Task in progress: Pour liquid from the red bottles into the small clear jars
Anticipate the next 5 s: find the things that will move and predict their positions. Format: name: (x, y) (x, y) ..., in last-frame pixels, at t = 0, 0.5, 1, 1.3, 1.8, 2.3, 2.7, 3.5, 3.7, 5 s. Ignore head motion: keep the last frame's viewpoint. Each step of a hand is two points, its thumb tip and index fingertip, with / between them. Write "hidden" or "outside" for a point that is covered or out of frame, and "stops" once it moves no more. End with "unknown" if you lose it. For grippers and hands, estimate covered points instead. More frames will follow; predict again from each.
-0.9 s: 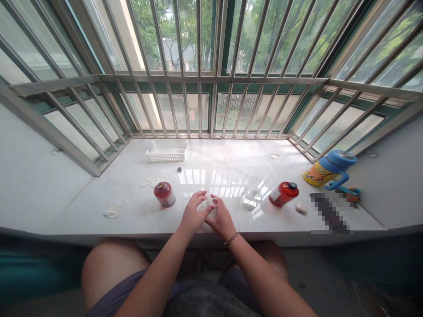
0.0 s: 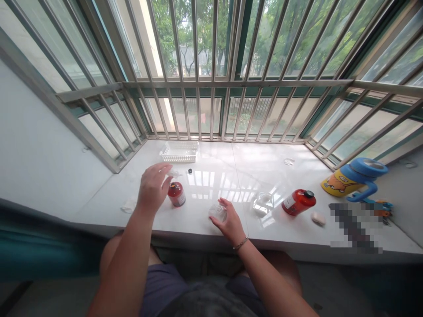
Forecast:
red bottle: (176, 195) (176, 195) (177, 193) (183, 208) (218, 252) (249, 224) (242, 221) (238, 215) stops
translucent jar lid: (171, 173) (167, 177) (165, 181) stops
left hand: (171, 177)/(173, 168) (170, 178)/(172, 175) (186, 197)/(176, 184) (191, 219)/(189, 195) (203, 278)/(227, 222) (226, 225)/(223, 201) (221, 227)/(220, 205) (221, 231)/(219, 210) stops
right hand: (212, 216)/(221, 200) (212, 216)/(220, 200) (211, 217)/(220, 199) (217, 229)/(222, 206) (219, 284)/(209, 232) (238, 230)/(250, 213) (234, 227)/(244, 210) (239, 220)/(235, 203) (240, 219)/(235, 203) (242, 214)/(235, 201)

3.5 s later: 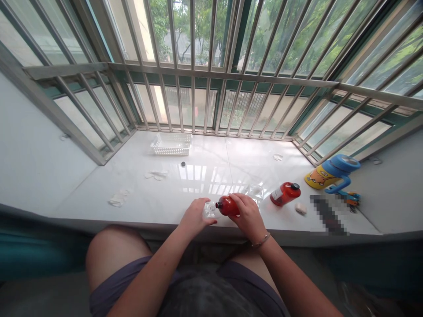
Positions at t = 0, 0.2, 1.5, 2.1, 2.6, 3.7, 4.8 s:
right hand: (232, 211)/(229, 195) (232, 211)/(229, 195) (235, 206)/(229, 193) (235, 206)/(229, 193) (237, 206)/(230, 193) (238, 205)/(230, 193) (239, 203)/(232, 192)

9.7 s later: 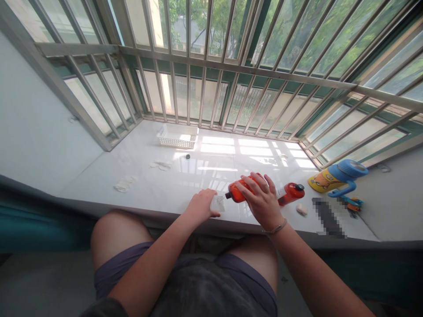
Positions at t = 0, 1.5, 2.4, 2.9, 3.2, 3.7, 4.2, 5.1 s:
red bottle: (243, 189) (240, 188) (231, 203) (230, 197) stops
small clear square jar: (217, 204) (217, 205) (210, 201) (211, 187) stops
small black bottle cap: (188, 156) (188, 156) (188, 156) (188, 156) (188, 156) (192, 157) (221, 168) (237, 190)
left hand: (218, 216)/(217, 196) (219, 217)/(218, 196) (214, 215)/(212, 194) (202, 199)/(197, 175) (186, 160)/(186, 156) (193, 160)/(192, 160) (223, 171)/(225, 165) (233, 191)/(244, 186)
right hand: (247, 192)/(236, 185) (244, 191)/(230, 186) (225, 207)/(235, 192) (221, 202)/(232, 189) stops

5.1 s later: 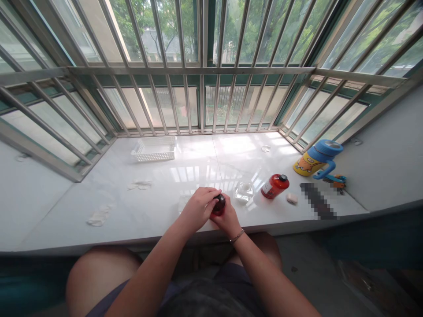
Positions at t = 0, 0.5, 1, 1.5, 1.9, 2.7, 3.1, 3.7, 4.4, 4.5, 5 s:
left hand: (214, 200)/(224, 192) (217, 207)/(215, 186) (219, 209)/(215, 185) (218, 205)/(216, 186) (217, 200)/(218, 187) (222, 206)/(216, 187) (204, 193)/(201, 182) (205, 190)/(200, 180) (218, 202)/(217, 190) (218, 202)/(218, 190) (216, 203)/(220, 191)

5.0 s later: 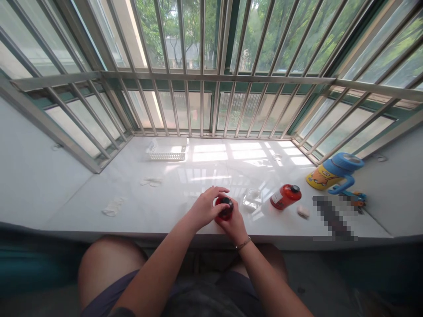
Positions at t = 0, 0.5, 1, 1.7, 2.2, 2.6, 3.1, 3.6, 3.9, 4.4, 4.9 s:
translucent jar lid: (153, 180) hidden hidden (189, 194) (195, 200) stops
left hand: (225, 206)/(230, 195) (159, 183)/(164, 174) (156, 180)/(158, 177) (191, 198)/(191, 193) (201, 209)/(196, 195) (201, 210)/(194, 198) (201, 201)/(194, 200) (206, 208)/(192, 192) (209, 202)/(196, 193) (210, 205)/(199, 197) (210, 205)/(199, 196)

